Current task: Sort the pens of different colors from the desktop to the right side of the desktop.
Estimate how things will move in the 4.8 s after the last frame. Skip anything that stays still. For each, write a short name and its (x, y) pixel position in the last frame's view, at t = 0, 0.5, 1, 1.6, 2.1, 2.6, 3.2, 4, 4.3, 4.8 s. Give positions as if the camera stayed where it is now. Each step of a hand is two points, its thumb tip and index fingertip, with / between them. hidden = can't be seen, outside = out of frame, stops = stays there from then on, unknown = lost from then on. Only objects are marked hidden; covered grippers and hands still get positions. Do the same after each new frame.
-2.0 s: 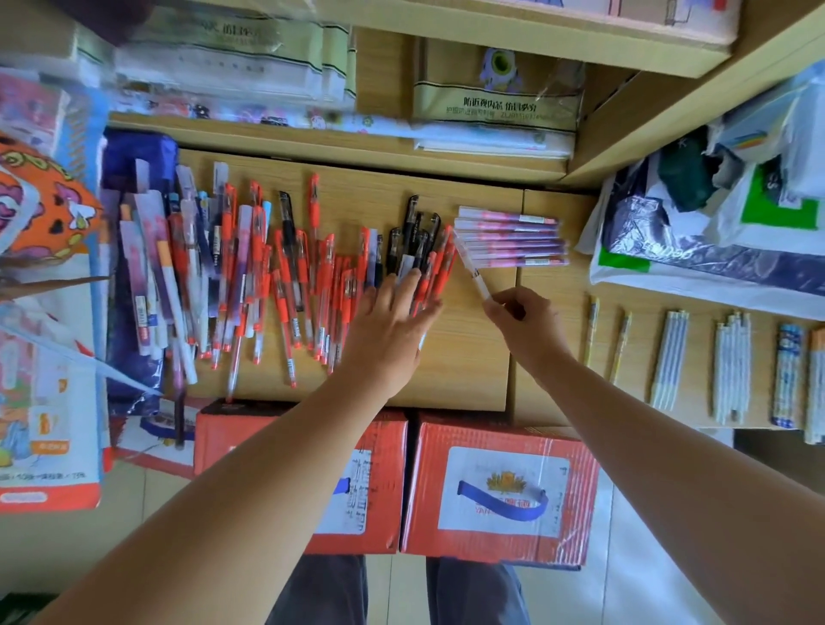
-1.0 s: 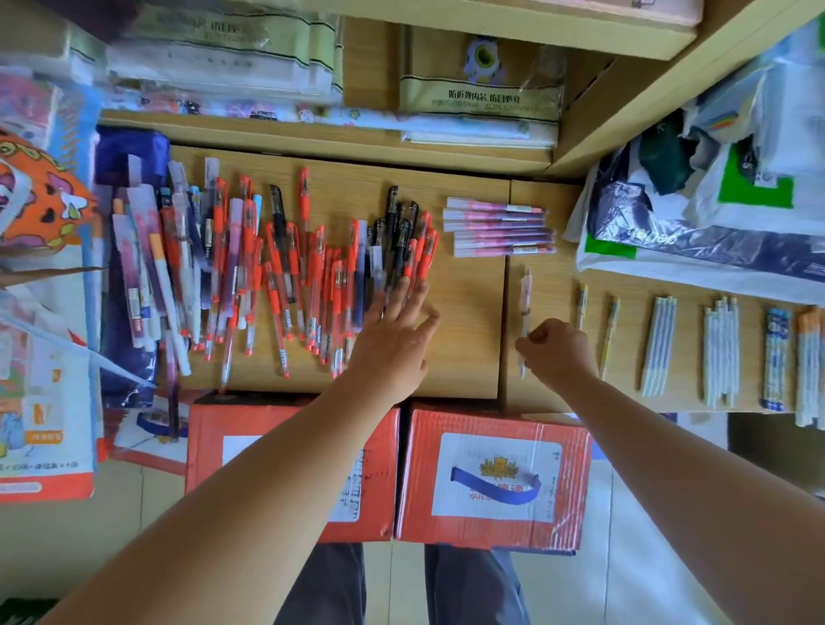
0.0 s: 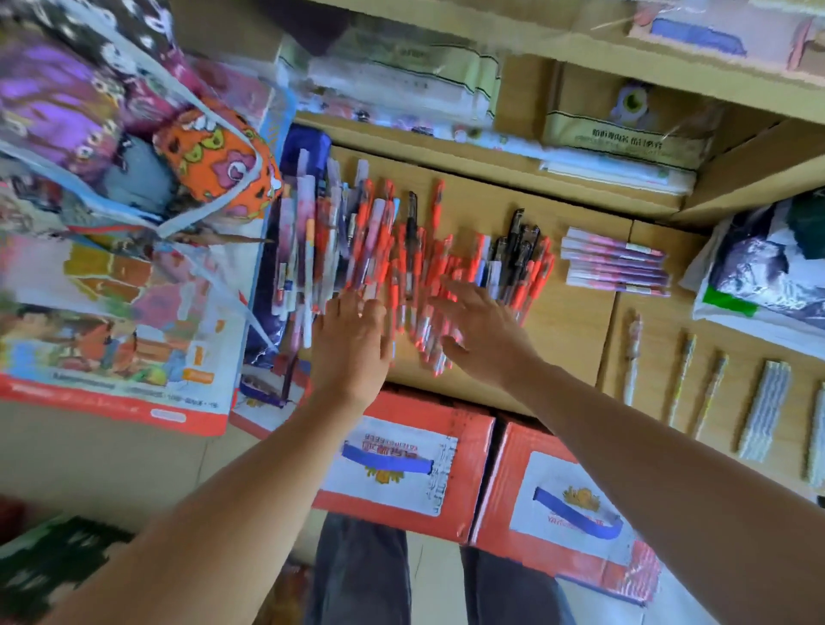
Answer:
black gel pen: (411, 245) (411, 245) (429, 234) (428, 226) (520, 268) (501, 277) (491, 290) (491, 290) hidden hidden
blue pen with frosted cap: (494, 281) (494, 281) (494, 281) (494, 281) (494, 281) (494, 281) (511, 330) (522, 310) (470, 275) (427, 274)
blue pen with frosted cap: (482, 262) (482, 262) (482, 262) (482, 262) (482, 262) (482, 262) (482, 262) (482, 262) (482, 262) (479, 287)
bunch of red gel pens: (436, 296) (439, 301) (449, 320) (449, 320) (451, 307) (448, 308) (444, 300) (429, 281) (428, 293) (428, 293)
left hand: (375, 332)/(373, 308) (331, 335)/(327, 308) (331, 314)/(331, 279) (349, 300)/(350, 263) (421, 319)/(441, 248) (417, 311)/(424, 264) (440, 328)/(475, 292) (450, 306)/(458, 293) (468, 290)/(468, 303) (425, 291)/(426, 303)
right hand: (443, 334)/(428, 292) (418, 309)/(398, 274) (421, 247)/(430, 236) (424, 224)/(436, 239) (521, 269)/(538, 270) (497, 281)/(506, 259) (504, 288)/(516, 279) (517, 273)/(523, 269) (490, 243)/(494, 244) (464, 245)/(484, 268)

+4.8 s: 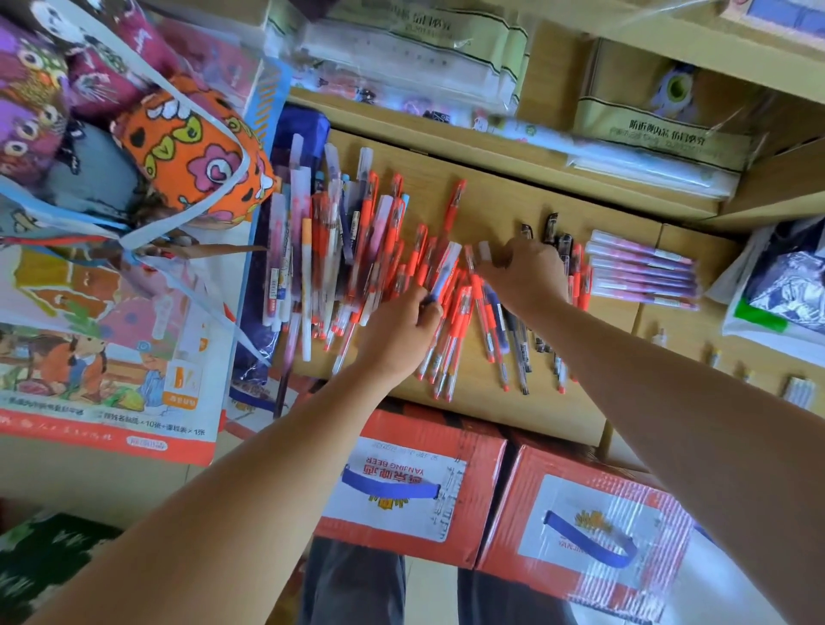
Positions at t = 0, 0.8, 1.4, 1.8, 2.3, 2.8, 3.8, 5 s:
blue pen with frosted cap: (438, 283) (585, 332) (651, 377) (618, 356) (576, 343) (577, 386) stops
blue pen with frosted cap: (494, 296) (592, 326) (658, 373) (630, 347) (587, 338) (587, 359) (587, 390) (587, 390)
bunch of pink-purple pens: hidden hidden hidden hidden hidden hidden (382, 259) (366, 251)
left hand: (436, 302)/(436, 314) (561, 332)/(557, 349) (560, 370)/(579, 337) (493, 352)/(512, 331) (488, 350)/(493, 328) (520, 362)/(529, 333) (484, 361)/(493, 345) (342, 329)/(342, 291)
right hand: (479, 249)/(500, 275) (575, 300)/(563, 315) (642, 344)/(634, 352) (611, 322)/(599, 333) (562, 327)/(570, 326) (576, 354)/(591, 346) (580, 341)/(576, 325) (371, 256)/(386, 188)

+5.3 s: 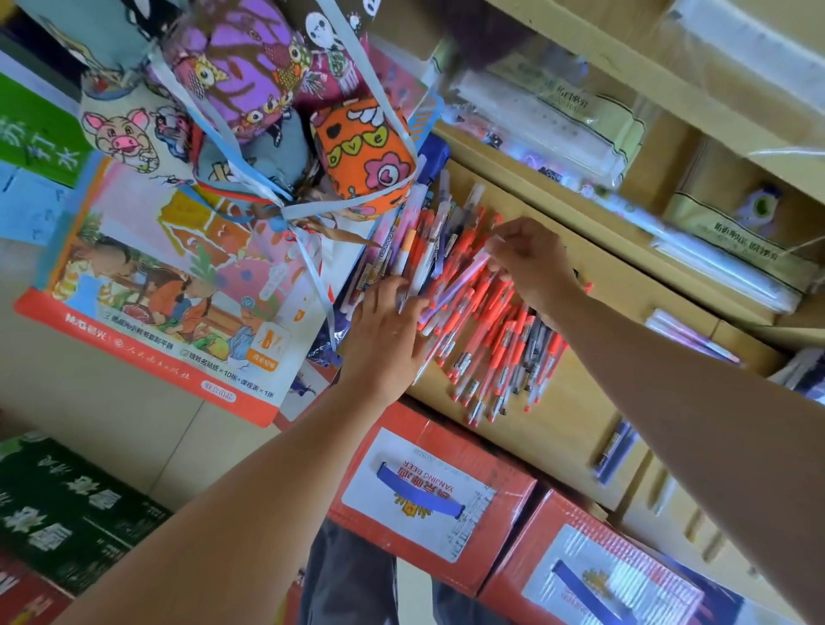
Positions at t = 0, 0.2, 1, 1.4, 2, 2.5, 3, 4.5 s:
bunch of pink-purple pens: (460, 281) (464, 294) (405, 272) (390, 285) (398, 285) (449, 213) (471, 326) (271, 506)
left hand: (417, 333)/(419, 302) (440, 312)/(433, 294) (368, 326)/(372, 335) (366, 328)/(368, 331) (374, 325)/(374, 322) (371, 317)/(376, 319) (444, 355)/(461, 363) (260, 507)/(264, 524)
right hand: (490, 243)/(493, 242) (483, 242)/(480, 245) (405, 222)/(421, 205) (399, 227)/(414, 204) (404, 220)/(408, 211) (503, 161)/(487, 173) (489, 277)/(483, 277) (291, 446)/(285, 478)

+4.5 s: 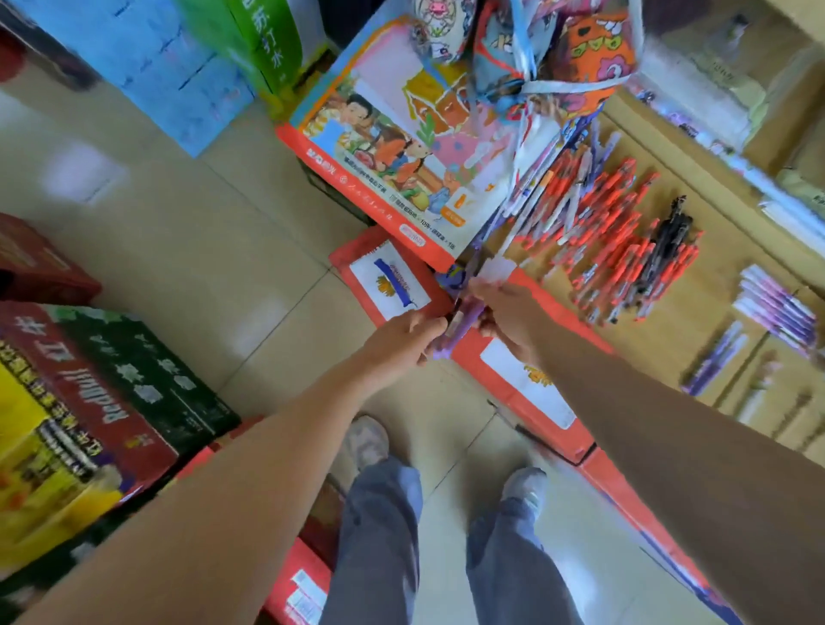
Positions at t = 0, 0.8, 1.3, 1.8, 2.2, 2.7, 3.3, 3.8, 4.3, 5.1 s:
bunch of pink-purple pens: (470, 309) (516, 315) (533, 302) (532, 307) (531, 307) (544, 326) (618, 326) (719, 319) (771, 373) (793, 301)
purple pen with frosted cap: hidden hidden hidden hidden (446, 300) (442, 327) (581, 331) (706, 316) (774, 385) (790, 302)
left hand: (445, 321)/(440, 340) (438, 311)/(442, 305) (462, 293)/(469, 296) (463, 295)/(470, 283) (460, 292)/(469, 285) (444, 319)/(468, 306) (617, 316)/(613, 306) (715, 288)/(693, 294) (781, 318)/(766, 327) (779, 300)/(789, 280)
right hand: (470, 285)/(466, 305) (522, 293)/(521, 314) (527, 288)/(538, 307) (528, 293)/(557, 307) (527, 292)/(522, 304) (543, 312)/(537, 318) (628, 298)/(610, 311) (718, 295)/(708, 303) (753, 335)/(762, 352) (801, 317)/(795, 300)

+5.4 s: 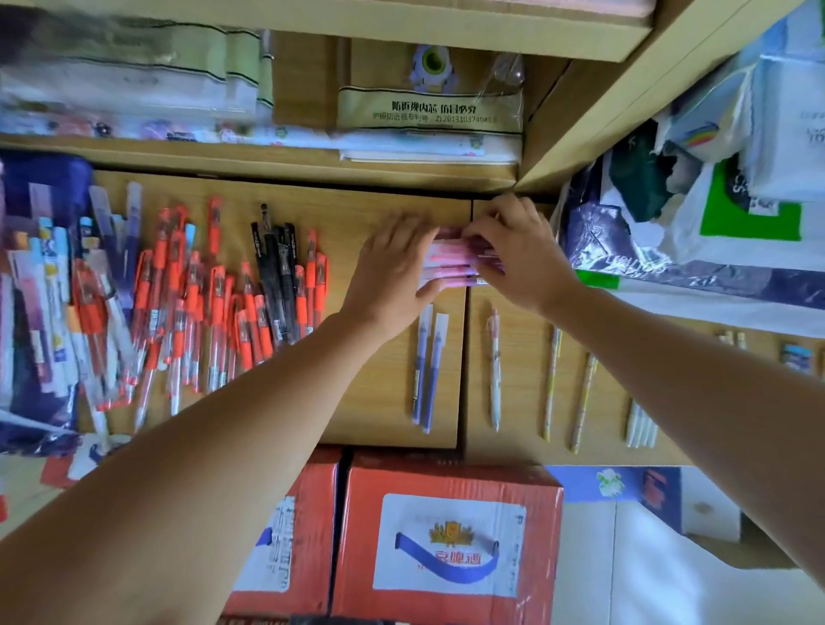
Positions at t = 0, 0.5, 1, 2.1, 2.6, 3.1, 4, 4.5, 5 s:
bunch of pink-purple pens: (451, 258) (452, 258) (449, 256) (462, 241) stops
blue pen with frosted cap: (106, 229) (106, 229) (106, 229) (106, 229) (106, 229) (106, 229) (99, 293) (108, 296) (90, 307)
blue pen with frosted cap: (130, 235) (130, 235) (130, 235) (130, 235) (130, 235) (130, 235) (134, 242) (145, 224) (103, 278)
bunch of red gel pens: (200, 316) (200, 316) (200, 316) (209, 337) stops
left hand: (440, 278)/(431, 226) (437, 283)/(431, 215) (436, 277)/(432, 208) (147, 377)/(129, 326) (147, 367)/(133, 328) (115, 353)/(114, 317) (61, 298)/(99, 321) (69, 307)/(102, 317) (72, 322)/(78, 341)
right hand: (477, 264)/(472, 237) (459, 283)/(469, 208) (456, 283)/(464, 213) (257, 363)/(227, 317) (250, 343)/(224, 298) (119, 275)/(156, 291) (102, 245)/(115, 247) (133, 246)/(131, 240) (96, 255)/(103, 245)

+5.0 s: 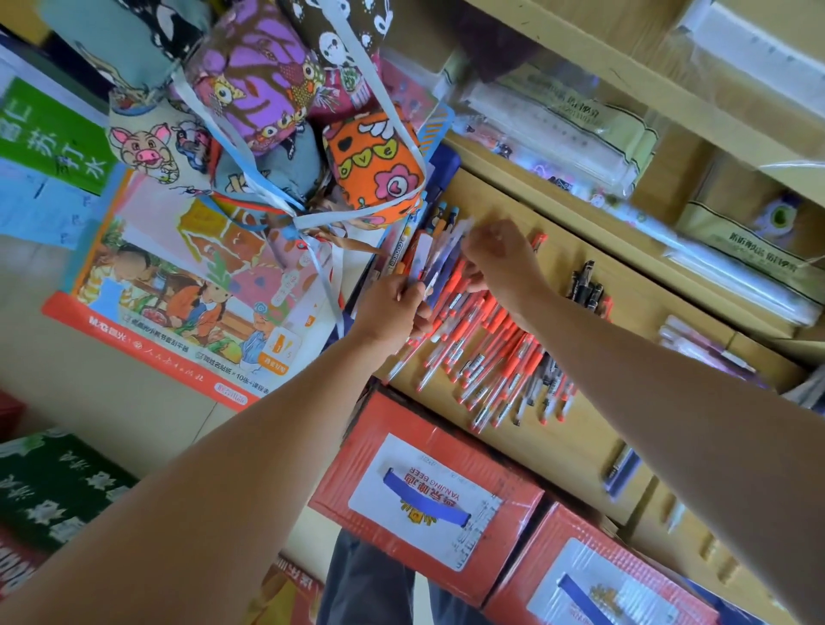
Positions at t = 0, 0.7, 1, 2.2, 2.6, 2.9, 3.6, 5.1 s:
blue pen with frosted cap: (415, 271) (413, 282) (461, 293) (659, 482) (629, 459) (646, 442) (642, 458) (643, 401)
blue pen with frosted cap: (445, 258) (438, 264) (490, 273) (671, 486) (640, 454) (651, 445) (649, 428) (649, 428)
blue pen with frosted cap: (441, 273) (488, 275) (494, 303) (691, 494) (652, 464) (665, 464) (662, 465) (668, 410)
left hand: (419, 283)/(425, 302) (417, 296)/(422, 307) (465, 305)/(475, 314) (665, 474)/(643, 453) (633, 461)/(616, 428) (626, 461)/(618, 420) (622, 437)/(621, 417) (442, 350)/(450, 311)
right hand: (463, 243)/(470, 238) (487, 252)/(497, 246) (495, 288)/(502, 274) (703, 462)/(694, 460) (644, 426)/(654, 432) (658, 437)/(683, 416) (658, 457)/(667, 431) (493, 342)/(476, 287)

